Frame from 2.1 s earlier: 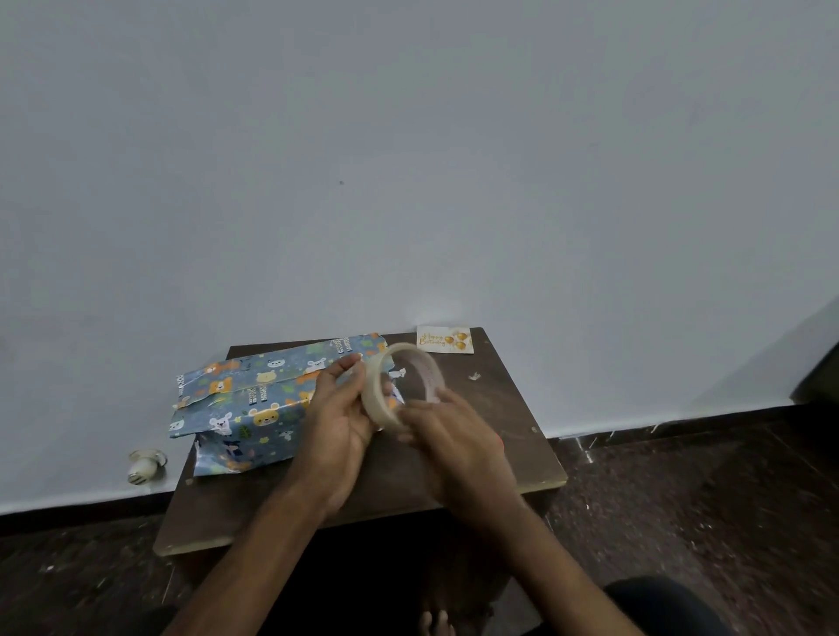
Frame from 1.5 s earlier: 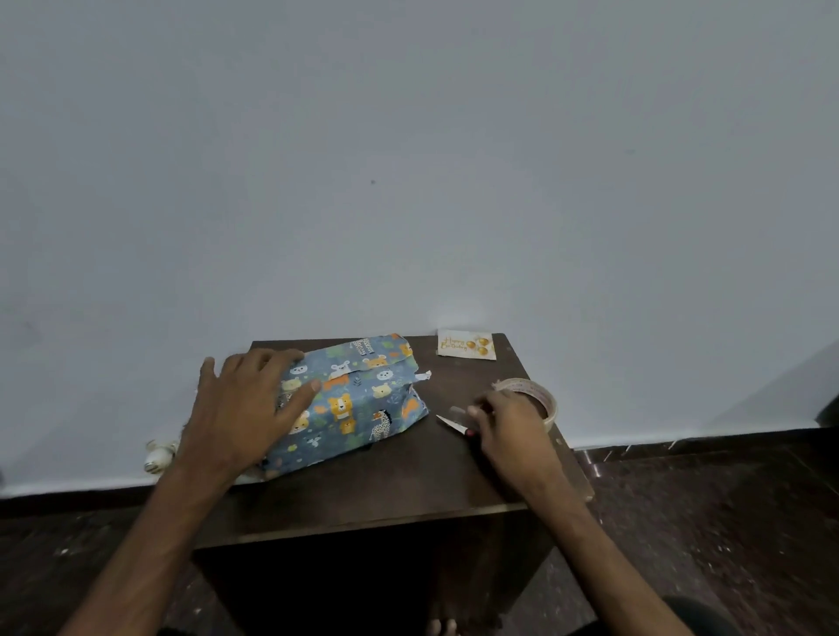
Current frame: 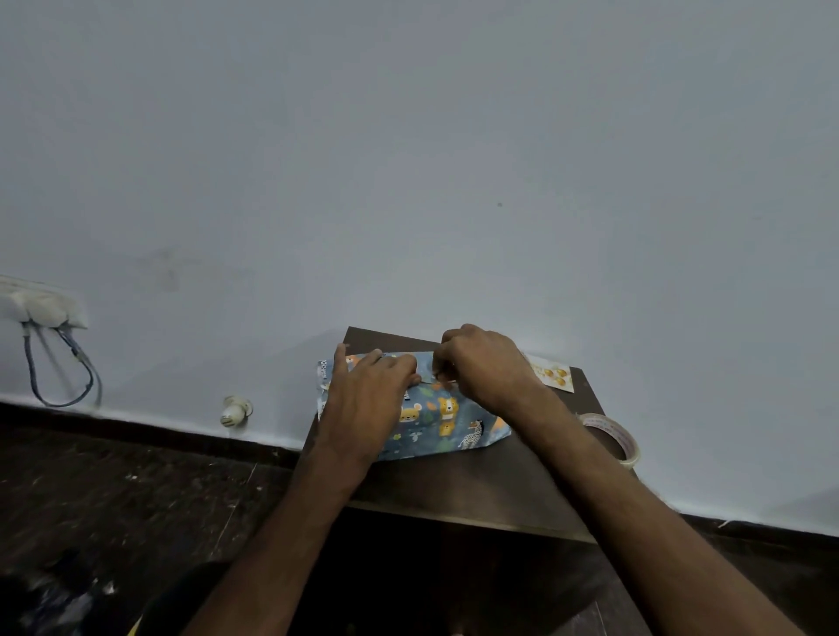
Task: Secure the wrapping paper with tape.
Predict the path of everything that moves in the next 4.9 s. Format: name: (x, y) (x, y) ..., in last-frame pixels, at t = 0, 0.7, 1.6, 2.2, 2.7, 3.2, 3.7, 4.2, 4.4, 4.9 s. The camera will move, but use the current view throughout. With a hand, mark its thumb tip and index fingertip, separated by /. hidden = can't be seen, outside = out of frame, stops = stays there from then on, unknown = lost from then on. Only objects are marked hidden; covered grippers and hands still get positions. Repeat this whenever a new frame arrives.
roll of clear tape: (607, 442) (607, 442) (607, 442) (607, 442) (607, 444) (566, 433) (544, 450) (528, 463) (516, 471) (513, 477)
left hand: (410, 371)/(406, 375) (411, 371)/(404, 380) (409, 372)/(405, 376) (431, 384)/(406, 381) (422, 380)/(411, 369) (575, 448)/(569, 443) (558, 474)/(556, 485) (547, 489)/(523, 474) (532, 484)/(522, 466) (536, 483)/(520, 473)
right hand: (453, 364)/(436, 366) (453, 366)/(438, 375) (452, 418)/(437, 383) (475, 419)/(460, 391) (598, 457)/(594, 458) (574, 472)/(569, 457) (563, 454)/(567, 440) (558, 461)/(561, 465) (550, 462)/(553, 468) (539, 456)/(542, 438)

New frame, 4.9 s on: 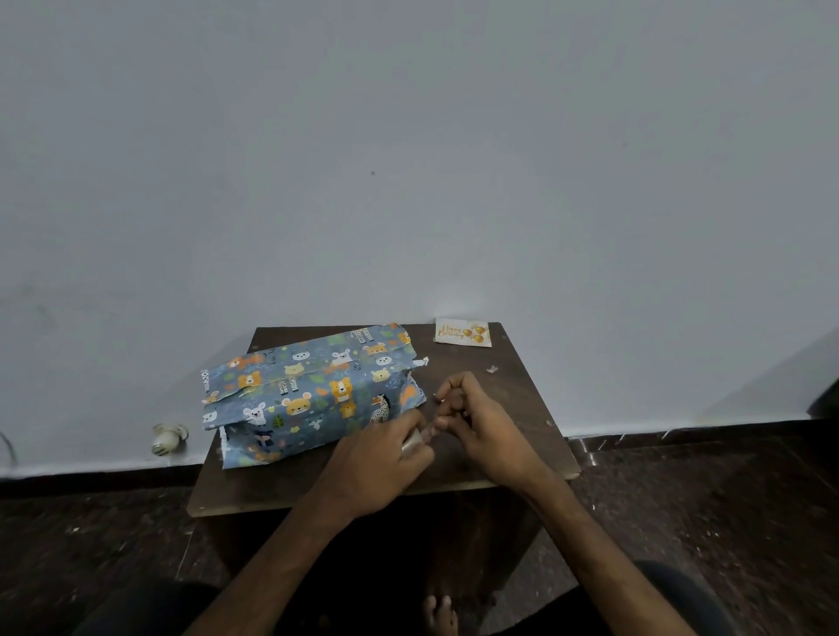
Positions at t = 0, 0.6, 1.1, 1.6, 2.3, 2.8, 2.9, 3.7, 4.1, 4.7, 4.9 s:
roll of clear tape: (413, 443) (403, 436) (403, 427) (406, 430) (404, 434) (404, 435) (404, 436) (402, 439) (401, 440) (400, 444) (402, 434)
red and black scissors: (463, 420) (463, 420) (476, 406) (463, 440) (445, 435) (443, 435) (443, 435) (466, 424) (424, 424) stops
left hand: (431, 445)/(423, 438) (421, 425)/(420, 439) (417, 412)/(420, 428) (418, 407)/(422, 419) (414, 407)/(404, 399) (416, 405)/(403, 401) (414, 405)/(402, 402) (416, 406)/(403, 402) (415, 406)/(401, 402) (419, 406)/(405, 397) (413, 397)/(402, 395)
right hand: (441, 417)/(439, 399) (489, 403)/(496, 414) (489, 430)/(486, 429) (474, 466)/(465, 457) (441, 449)/(448, 451) (440, 452)/(451, 454) (441, 454)/(451, 455) (478, 428)/(486, 422) (433, 409)/(429, 411) (426, 407)/(423, 410) (432, 397)/(429, 401)

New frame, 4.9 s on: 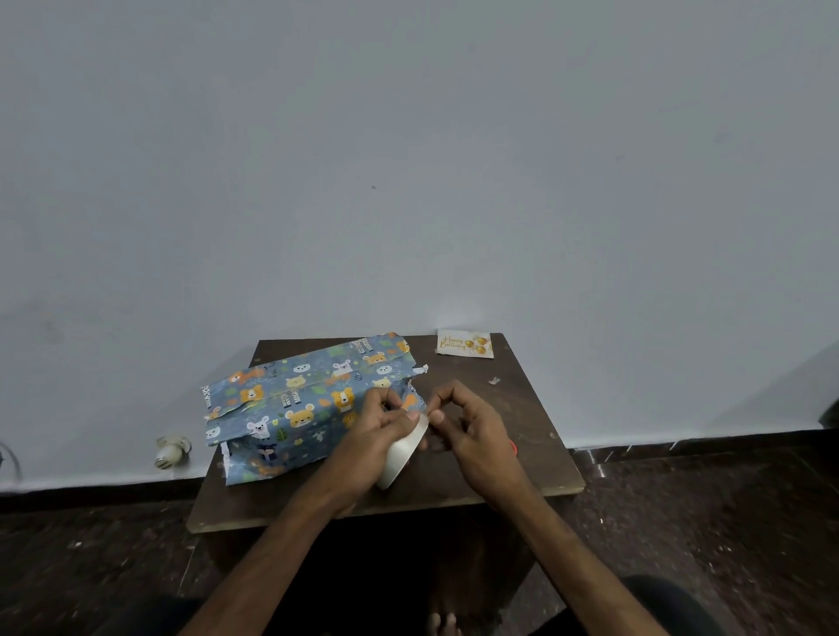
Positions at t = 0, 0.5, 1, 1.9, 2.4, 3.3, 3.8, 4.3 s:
box in blue animal-print wrapping paper: (312, 407) (312, 407) (323, 405) (320, 404) (319, 406) (290, 416) (277, 421) (278, 421)
roll of clear tape: (402, 449) (414, 397) (503, 401) stops
left hand: (413, 410)/(402, 409) (390, 365)/(391, 368) (298, 397)/(277, 363) (292, 389)/(288, 372) (291, 390)/(285, 386) (295, 434)/(279, 375) (297, 425)/(257, 408) (300, 427)/(256, 405)
right hand: (432, 411)/(429, 415) (422, 442)/(419, 404) (502, 429)/(490, 403) (437, 425)/(443, 403) (437, 420)/(445, 418) (314, 379)/(303, 372) (275, 414)/(265, 382) (282, 398)/(272, 389)

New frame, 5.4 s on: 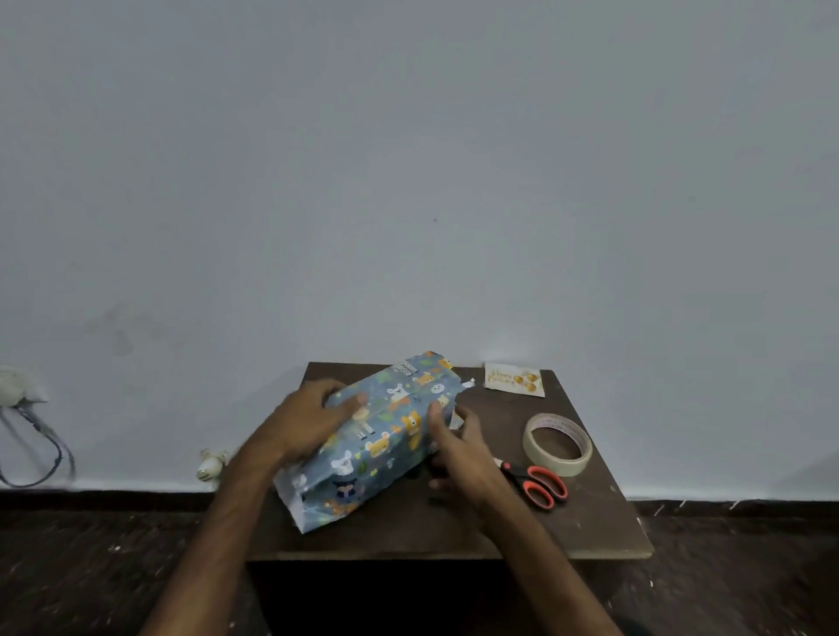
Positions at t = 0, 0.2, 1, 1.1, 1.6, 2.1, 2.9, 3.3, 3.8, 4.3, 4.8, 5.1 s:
box in blue animal-print wrapping paper: (372, 439) (409, 402) (392, 375) (390, 376) (385, 377) (384, 386) (381, 343) (397, 352) (382, 353) (388, 339) (416, 365) (388, 395)
left hand: (369, 391)/(355, 396) (397, 396)/(369, 379) (381, 339)/(372, 345) (375, 333)/(372, 327) (360, 338)/(371, 338) (361, 355)/(369, 309) (353, 327)/(347, 291) (350, 335)/(397, 352) (415, 403)/(356, 372) (391, 365)/(355, 347) (385, 377)/(373, 367) (392, 437)/(360, 417)
right hand: (429, 403)/(444, 406) (433, 375)/(461, 343) (421, 345)/(423, 343) (423, 341)/(423, 346) (411, 337)/(419, 351) (409, 357)/(418, 311) (393, 368)/(401, 344) (413, 398)/(420, 384) (437, 383)/(423, 395) (451, 372)/(426, 365) (437, 400)/(406, 394) (444, 388)/(415, 411)

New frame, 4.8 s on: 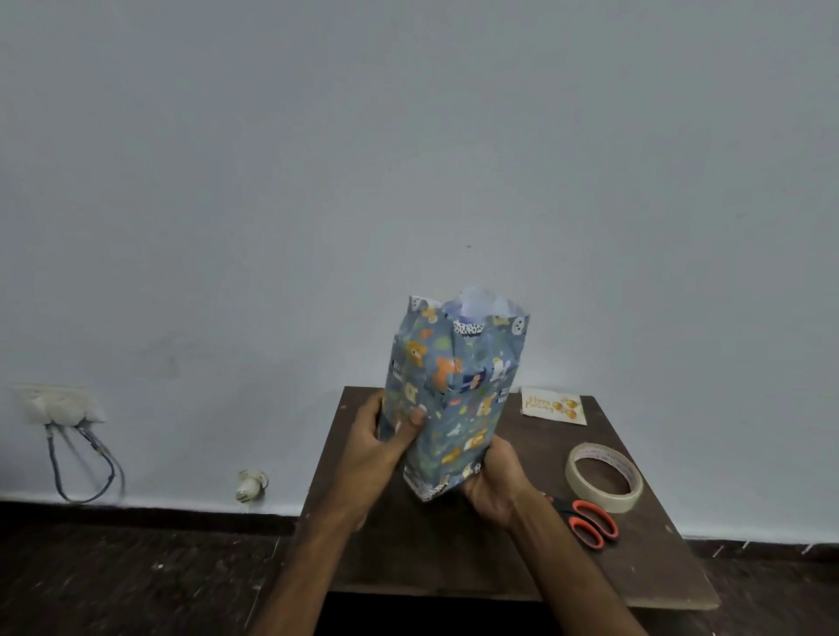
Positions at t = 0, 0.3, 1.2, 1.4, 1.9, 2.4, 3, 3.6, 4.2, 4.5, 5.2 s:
box in blue animal-print wrapping paper: (452, 393) (424, 424) (432, 426) (430, 426) (427, 428) (428, 429) (428, 436) (430, 436) (429, 411) (430, 408) (437, 413)
left hand: (424, 408)/(410, 396) (430, 469)/(397, 447) (413, 396)/(403, 395) (426, 398)/(413, 409) (413, 392)/(411, 387) (424, 392)/(421, 397) (432, 401)/(416, 351) (422, 385)/(403, 372) (423, 412)/(396, 361) (423, 449)/(422, 390) (428, 476)/(421, 394)
right hand: (473, 429)/(442, 423) (481, 416)/(451, 440) (448, 397)/(459, 395) (436, 396)/(449, 403) (435, 392)/(422, 384) (439, 412)/(421, 408) (448, 375)/(445, 374) (441, 380)/(478, 374) (446, 416)/(460, 367) (451, 452)/(457, 389) (452, 466)/(471, 386)

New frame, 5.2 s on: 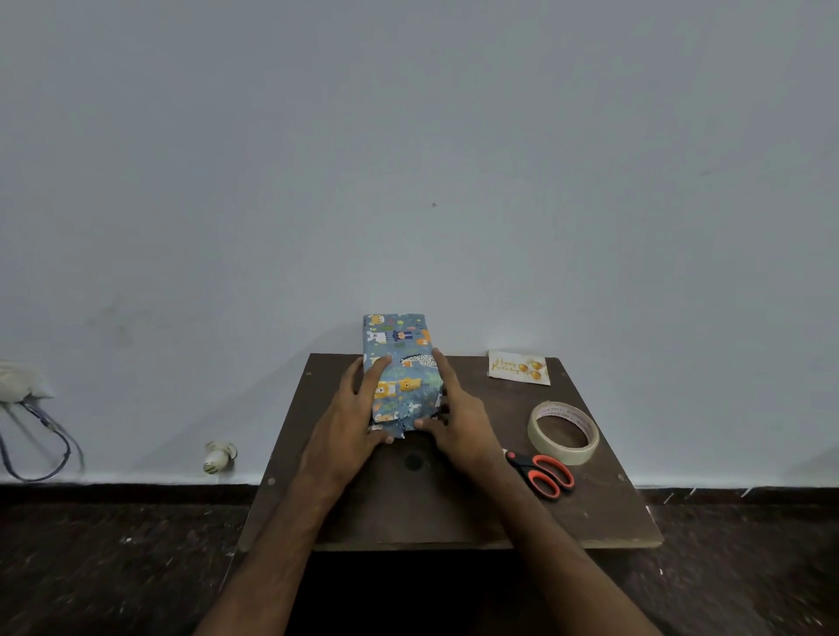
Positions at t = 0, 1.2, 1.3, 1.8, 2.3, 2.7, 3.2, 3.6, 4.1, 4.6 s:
roll of clear tape: (562, 433) (559, 412) (539, 394) (450, 420) (450, 431) (437, 449) (439, 471) (440, 463) stops
left hand: (393, 437)/(385, 356) (420, 412)/(421, 362) (435, 406)/(444, 383) (457, 425)/(463, 408) (458, 434)/(459, 419) (448, 449)/(446, 452) (461, 439)/(466, 435) (454, 436)/(461, 442) stops
right hand: (417, 426)/(436, 347) (560, 429)/(554, 424) (526, 409)/(527, 410) (474, 416)/(476, 392) (466, 417)/(466, 400) (465, 431)/(463, 431) (468, 437)/(467, 417) (470, 433)/(456, 428) (466, 424)/(461, 438) (465, 420)/(468, 414)

